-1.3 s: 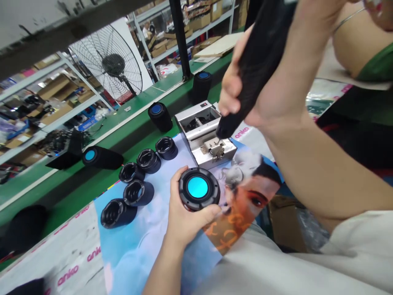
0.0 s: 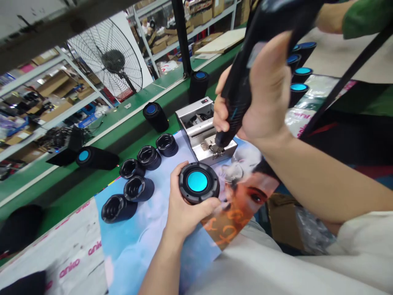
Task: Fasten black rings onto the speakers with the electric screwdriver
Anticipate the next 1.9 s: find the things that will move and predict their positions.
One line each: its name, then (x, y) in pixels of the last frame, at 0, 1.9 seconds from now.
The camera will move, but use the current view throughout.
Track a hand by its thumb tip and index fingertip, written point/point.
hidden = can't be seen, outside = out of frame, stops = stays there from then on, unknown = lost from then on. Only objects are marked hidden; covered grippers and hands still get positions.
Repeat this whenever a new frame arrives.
black electric screwdriver: (249, 66) (266, 66)

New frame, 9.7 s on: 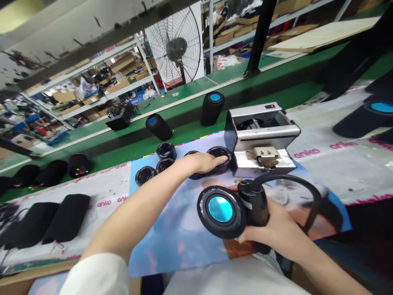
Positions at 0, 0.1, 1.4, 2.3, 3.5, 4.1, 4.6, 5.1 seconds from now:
black electric screwdriver: (254, 206) (255, 206) (189, 159) (210, 183) outside (375, 86) (334, 91) (355, 85)
black speaker with blue cone: (222, 211) (222, 211) (188, 206) (194, 200) (234, 203) (246, 200) (244, 199) (244, 194)
black plastic ring: (194, 159) (194, 159) (188, 166) (196, 199) (234, 204) (246, 201) (244, 200) (244, 194)
right hand: (231, 231)/(228, 192) (231, 231)/(230, 192) (191, 173)/(186, 150) (194, 206)/(190, 179) unknown

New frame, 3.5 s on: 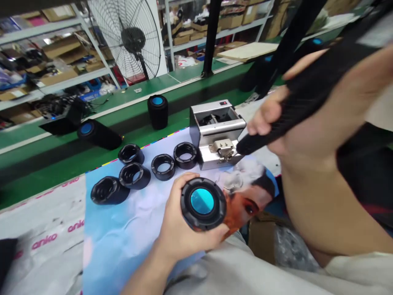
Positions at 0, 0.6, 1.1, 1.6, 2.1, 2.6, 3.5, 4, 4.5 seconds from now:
black electric screwdriver: (313, 90) (295, 84) (268, 89) (284, 83) (314, 72) hidden hidden hidden hidden
black speaker with blue cone: (203, 202) (212, 196) (211, 196) (210, 191) (210, 190) (208, 191) (208, 186) (209, 190) (209, 190)
black plastic ring: (203, 202) (212, 197) (211, 196) (210, 190) (209, 189) (208, 190) (207, 185) (209, 188) (209, 189)
left hand: (222, 224)/(195, 177) (233, 220)/(203, 172) (233, 220)/(202, 172) (231, 213)/(204, 170) (233, 212)/(202, 168) (231, 212)/(200, 168) (233, 210)/(199, 166) (241, 217)/(210, 169) (237, 213)/(203, 170)

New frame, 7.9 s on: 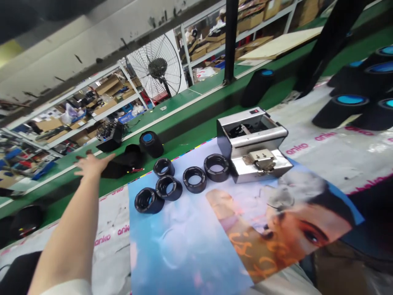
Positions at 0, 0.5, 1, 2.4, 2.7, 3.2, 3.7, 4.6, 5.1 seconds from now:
black electric screwdriver: hidden hidden hidden (233, 204) (252, 212) (244, 213) (253, 213) (249, 204) (355, 102)
black speaker with blue cone: (112, 167) (131, 192) (163, 233) (218, 214) (224, 219) (223, 217) (224, 217) (222, 220) (228, 211)
black plastic ring: (194, 177) (194, 177) (194, 177) (208, 217) (217, 223) (218, 221) (219, 222) (216, 225) (231, 213)

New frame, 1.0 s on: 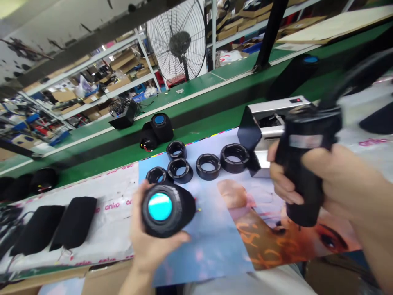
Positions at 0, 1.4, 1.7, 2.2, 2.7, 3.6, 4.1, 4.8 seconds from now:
black electric screwdriver: hidden (260, 191) (280, 203) (268, 203) (279, 204) (278, 194) hidden hidden
black speaker with blue cone: (168, 209) (227, 201) (233, 207) (233, 205) (235, 205) (232, 208) (238, 201) (248, 194)
black plastic ring: (208, 164) (223, 200) (231, 207) (232, 205) (233, 206) (231, 208) (244, 201) (254, 193)
left hand: (187, 231)/(143, 182) (256, 255)/(205, 174) (257, 264)/(224, 180) (261, 258)/(221, 182) (262, 264)/(220, 184) (268, 262)/(220, 184) (294, 238)/(246, 176) (309, 227)/(256, 171)

